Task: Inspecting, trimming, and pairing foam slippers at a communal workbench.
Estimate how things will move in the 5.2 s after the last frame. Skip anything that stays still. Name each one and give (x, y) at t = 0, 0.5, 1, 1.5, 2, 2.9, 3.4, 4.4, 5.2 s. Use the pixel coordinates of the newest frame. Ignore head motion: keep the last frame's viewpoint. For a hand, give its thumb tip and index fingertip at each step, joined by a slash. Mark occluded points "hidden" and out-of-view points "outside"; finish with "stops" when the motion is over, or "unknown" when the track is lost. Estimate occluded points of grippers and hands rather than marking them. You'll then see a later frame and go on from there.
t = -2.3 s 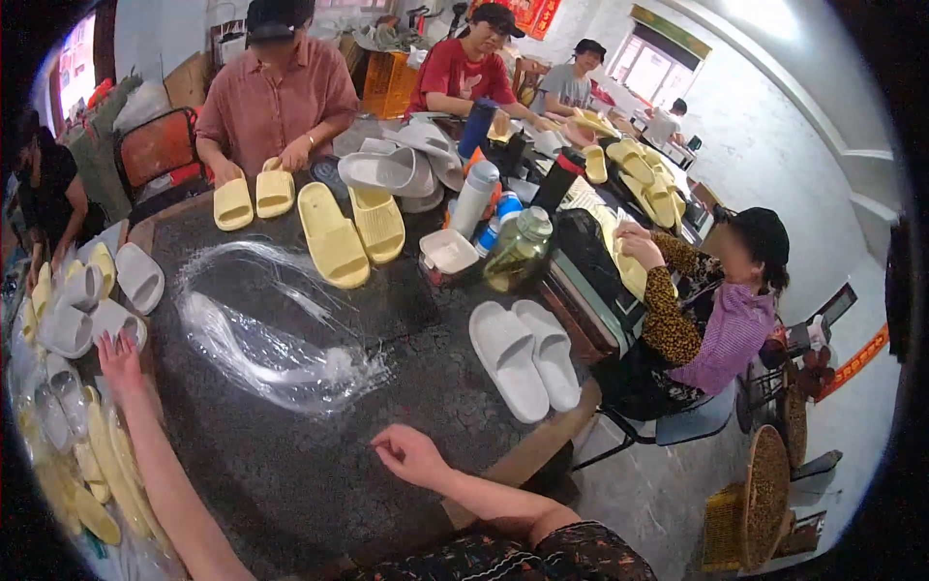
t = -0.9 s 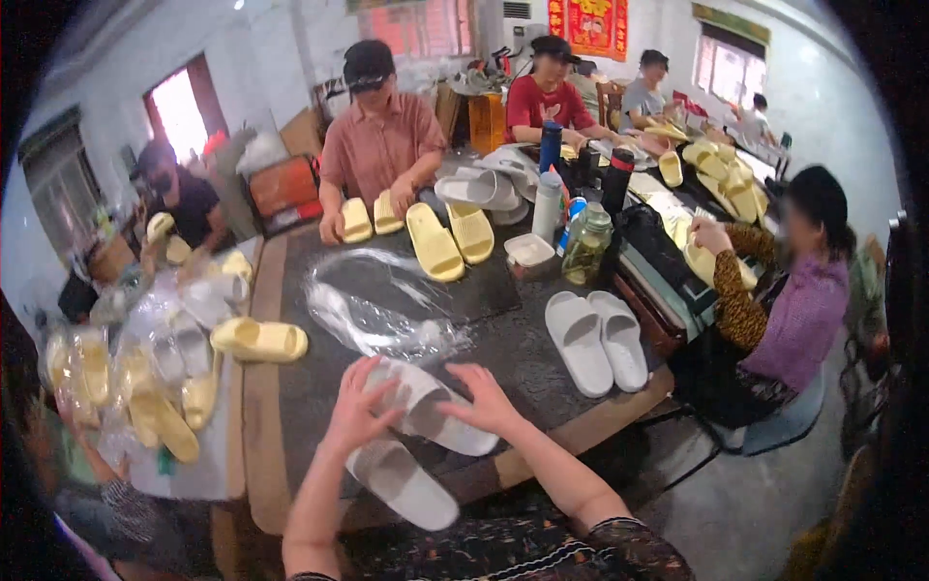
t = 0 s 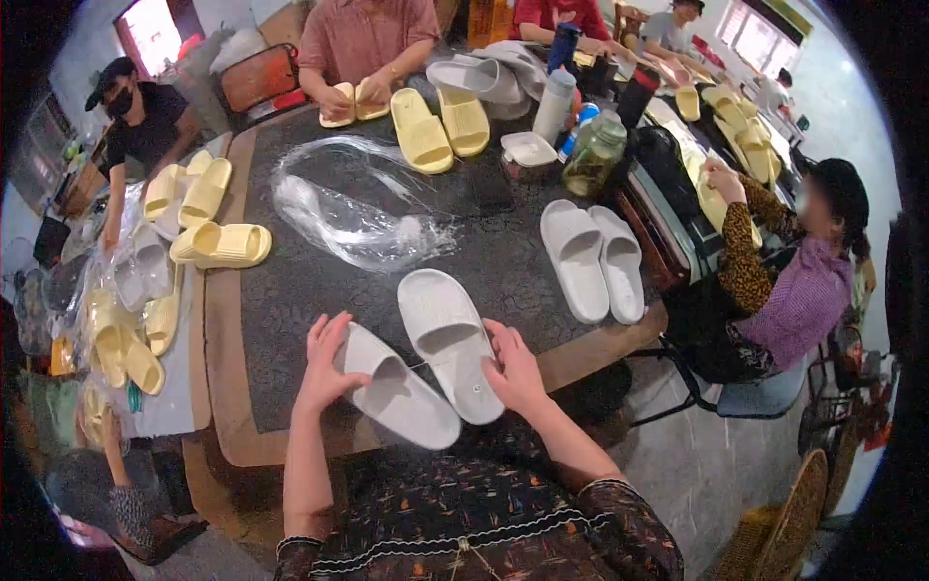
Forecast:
grey foam slipper: (450, 344) (450, 372) (446, 376) stops
left hand: (374, 386)/(346, 319) (417, 348)/(395, 308) (417, 337)/(399, 313) (377, 308)/(367, 289) (404, 300)/(404, 294) (385, 293)/(387, 290) (384, 290)/(382, 288) (369, 287)/(370, 286) (391, 305)/(390, 301)
right hand: (487, 358)/(490, 320) (474, 391)/(485, 341) (419, 319)/(423, 285) (414, 275)/(412, 272) (417, 272)/(414, 266) (401, 294)/(402, 289) (404, 286)/(404, 280) (403, 295)/(402, 288) (403, 287)/(404, 283)

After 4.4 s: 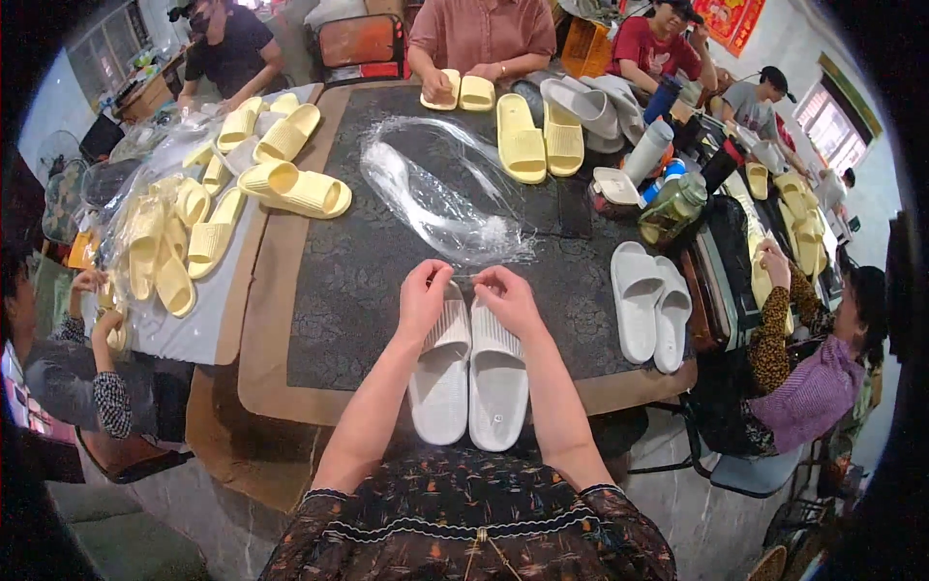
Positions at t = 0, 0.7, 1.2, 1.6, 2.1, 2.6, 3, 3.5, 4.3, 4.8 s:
left hand: (447, 272)/(448, 272) (464, 295)/(463, 292) (463, 291)/(463, 289) stops

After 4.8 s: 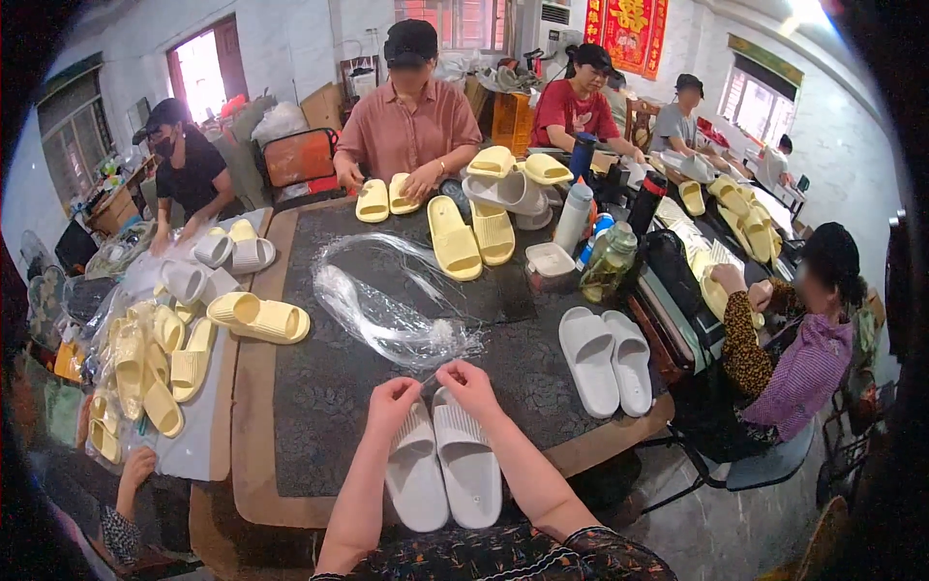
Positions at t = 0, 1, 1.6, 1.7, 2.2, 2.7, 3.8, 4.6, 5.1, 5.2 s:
grey foam slipper: (466, 459) (466, 459) (466, 459) (466, 459) (460, 445) (469, 445) (619, 365) stops
grey foam slipper: (415, 465) (415, 465) (415, 465) (415, 465) (400, 456) (411, 459) (566, 362) stops
yellow foam slipper: (274, 321) (274, 321) (274, 321) (274, 321) (263, 323) (291, 373) (413, 456) (494, 452) (453, 436) (459, 438)
yellow foam slipper: (235, 311) (235, 311) (235, 311) (235, 311) (223, 317) (277, 333) (345, 451) (362, 483) (397, 445) (398, 449)
left hand: (418, 387)/(418, 386) (417, 389)/(418, 388) (417, 379)/(417, 373) (410, 370)/(404, 354) (288, 323)/(257, 306) (301, 405)/(281, 362) (369, 454)/(334, 434) (358, 479)/(354, 449) (396, 487)/(382, 461) (389, 534)/(383, 517)
right hand: (439, 375)/(439, 375) (440, 375)/(442, 374) (468, 393)/(468, 391) (471, 436)/(471, 431) (417, 472)/(447, 452) (436, 462)/(460, 460) (502, 445)/(518, 414) (512, 433)/(504, 421) (469, 431)/(459, 422) (469, 432)/(462, 423)

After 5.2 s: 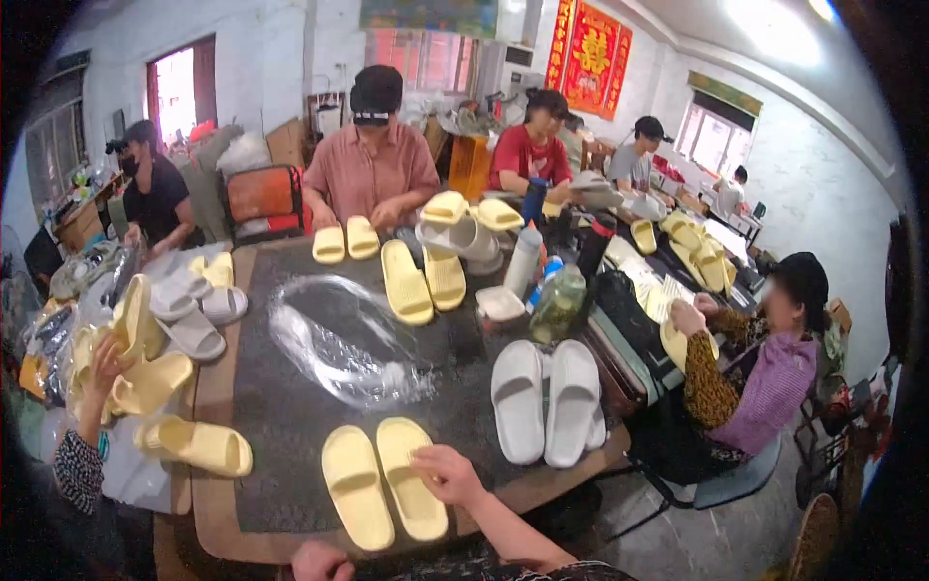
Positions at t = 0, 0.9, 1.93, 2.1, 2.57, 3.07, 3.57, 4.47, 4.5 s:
left hand: (351, 570)/(343, 553) outside (354, 564)/(348, 549) (351, 567)/(345, 553) outside (337, 574)/(330, 563) (340, 563)/(332, 552) (338, 538)/(331, 528) (337, 537)/(331, 527)

